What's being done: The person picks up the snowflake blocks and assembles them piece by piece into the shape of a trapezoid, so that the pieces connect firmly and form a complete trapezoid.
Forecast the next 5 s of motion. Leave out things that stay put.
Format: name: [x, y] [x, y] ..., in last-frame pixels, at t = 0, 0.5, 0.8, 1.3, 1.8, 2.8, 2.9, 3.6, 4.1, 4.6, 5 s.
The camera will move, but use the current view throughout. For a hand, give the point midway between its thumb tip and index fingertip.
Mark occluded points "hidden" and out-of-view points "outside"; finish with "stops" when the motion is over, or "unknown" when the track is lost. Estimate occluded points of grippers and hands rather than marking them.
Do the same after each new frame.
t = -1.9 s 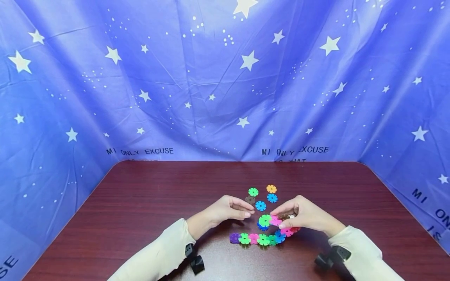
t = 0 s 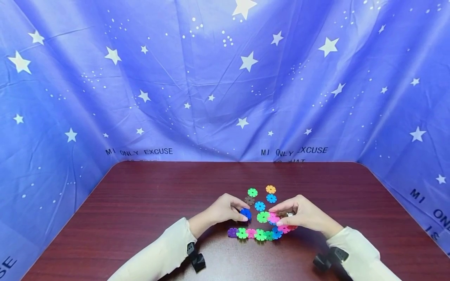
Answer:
multicolored snowflake block chain: [276, 232] [274, 230] [273, 228] [272, 227] [271, 227] [267, 221] [265, 220] [264, 224] [278, 228] [290, 233] [293, 233]
dark blue snowflake block: [246, 214] [248, 212] [249, 212] [248, 211] [248, 212] [247, 208] [247, 208] [247, 211] [259, 214] [272, 219] [275, 219]
left hand: [252, 216] [253, 214] [255, 213] [255, 213] [253, 211] [251, 207] [251, 206] [252, 209] [253, 204] [269, 216] [276, 219]
right hand: [277, 218] [276, 217] [276, 216] [274, 216] [272, 215] [261, 211] [260, 210] [260, 212] [273, 217] [287, 219] [290, 220]

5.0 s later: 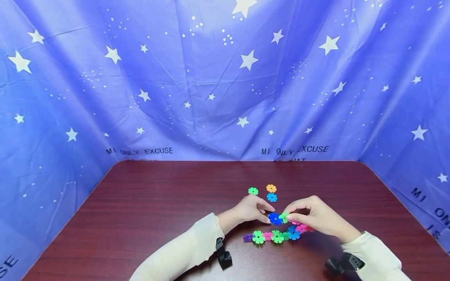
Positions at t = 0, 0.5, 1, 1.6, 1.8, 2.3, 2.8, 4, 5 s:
multicolored snowflake block chain: [293, 232] [291, 232] [289, 232] [284, 229] [282, 229] [281, 229] [280, 229] [277, 227] [288, 231]
dark blue snowflake block: [275, 219] [272, 220] [269, 217] [264, 210] [262, 210] [262, 210] [261, 211] [258, 211] [266, 211]
light blue snowflake block: hidden hidden [263, 221] [248, 209] [249, 209] [251, 208] [251, 210] [251, 209] [258, 212]
left hand: [276, 218] [277, 220] [267, 220] [251, 208] [251, 209] [253, 209] [254, 210] [254, 212] [251, 201]
right hand: [290, 219] [287, 220] [282, 216] [277, 213] [275, 212] [274, 212] [272, 212] [261, 214] [267, 213]

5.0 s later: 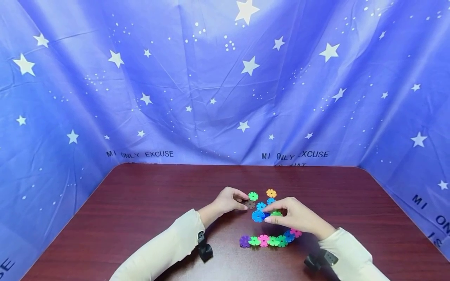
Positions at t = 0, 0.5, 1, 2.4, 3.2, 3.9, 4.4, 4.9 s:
multicolored snowflake block chain: [288, 236] [290, 237] [291, 237] [291, 228] [289, 225] stops
light blue snowflake block: [258, 216] [259, 217] [259, 218] [262, 207] stops

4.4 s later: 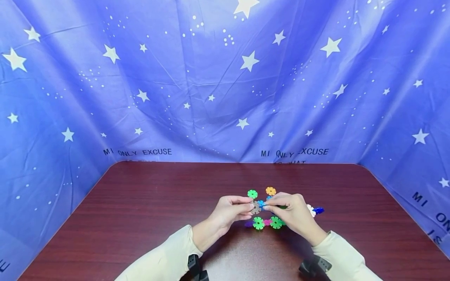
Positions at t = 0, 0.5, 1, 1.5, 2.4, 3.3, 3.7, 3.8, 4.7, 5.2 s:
multicolored snowflake block chain: [289, 222] [289, 222] [293, 223] [295, 222] [295, 223] [293, 223] [293, 223] [293, 223] [294, 228] [295, 228]
light blue snowflake block: [262, 205] [262, 205] [269, 202] [273, 202] [275, 202] [274, 202] stops
brown snowflake block: [255, 208] [256, 209] [261, 205] [263, 202] [266, 200] [264, 201] [263, 202] [263, 201] [264, 205] [264, 207]
green snowflake block: [252, 194] [252, 194] [252, 194] [253, 194] [250, 196] [247, 197] [251, 198] [253, 200] [256, 204] [256, 204]
left hand: [257, 205] [259, 206] [254, 193] [256, 194] [256, 198] [252, 197] [255, 199] [257, 200] [259, 204] [260, 205]

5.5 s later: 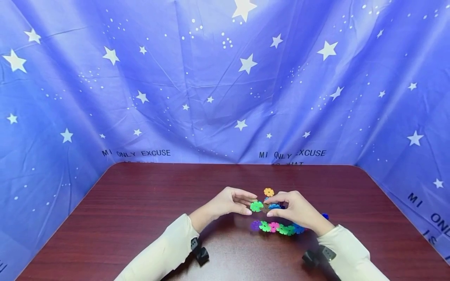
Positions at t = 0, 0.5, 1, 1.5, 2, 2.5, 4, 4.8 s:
multicolored snowflake block chain: [297, 229] [297, 230] [298, 230] [298, 230] [298, 232] [300, 229] [273, 236] [253, 245]
dark blue snowflake block: hidden hidden hidden hidden hidden hidden [275, 213] [263, 225]
light blue snowflake block: [274, 207] [274, 207] [276, 205] [275, 205] [275, 206] [277, 206] [268, 204] [263, 214]
brown snowflake block: [265, 208] [266, 207] [267, 205] [268, 205] [267, 206] [268, 207] [265, 196] [266, 204]
green snowflake block: [257, 206] [257, 206] [258, 204] [259, 204] [258, 204] [259, 204] [263, 188] [262, 195]
light blue snowflake block: hidden hidden [261, 209] [259, 210] [248, 209] [245, 203] [255, 182] [253, 200]
left hand: [257, 206] [260, 207] [265, 207] [264, 209] [255, 210] [250, 201] [259, 180] [256, 198]
right hand: [269, 210] [270, 210] [270, 208] [270, 208] [269, 209] [269, 209] [270, 196] [266, 202]

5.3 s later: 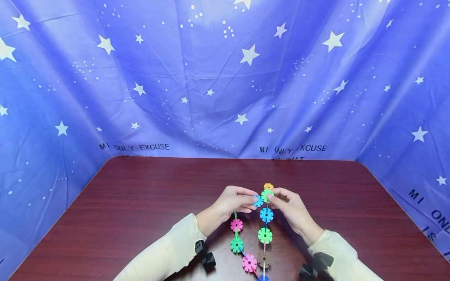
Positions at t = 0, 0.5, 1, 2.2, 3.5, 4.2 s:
multicolored snowflake block chain: [255, 244] [243, 241] [224, 233] [224, 234] [227, 235] [232, 235]
dark blue snowflake block: [266, 226] [258, 226] [241, 226] [241, 228] [244, 226] [249, 227]
light blue snowflake block: [266, 215] [261, 216] [248, 220] [248, 223] [252, 221] [256, 221]
green snowflake block: [267, 196] [267, 197] [263, 209] [263, 212] [266, 211] [269, 210]
light blue snowflake block: [257, 201] [257, 201] [254, 208] [254, 211] [256, 209] [258, 209]
left hand: [261, 199] [261, 198] [258, 204] [258, 212] [261, 211] [258, 204]
right hand: [270, 197] [271, 198] [268, 213] [267, 216] [270, 211] [273, 210]

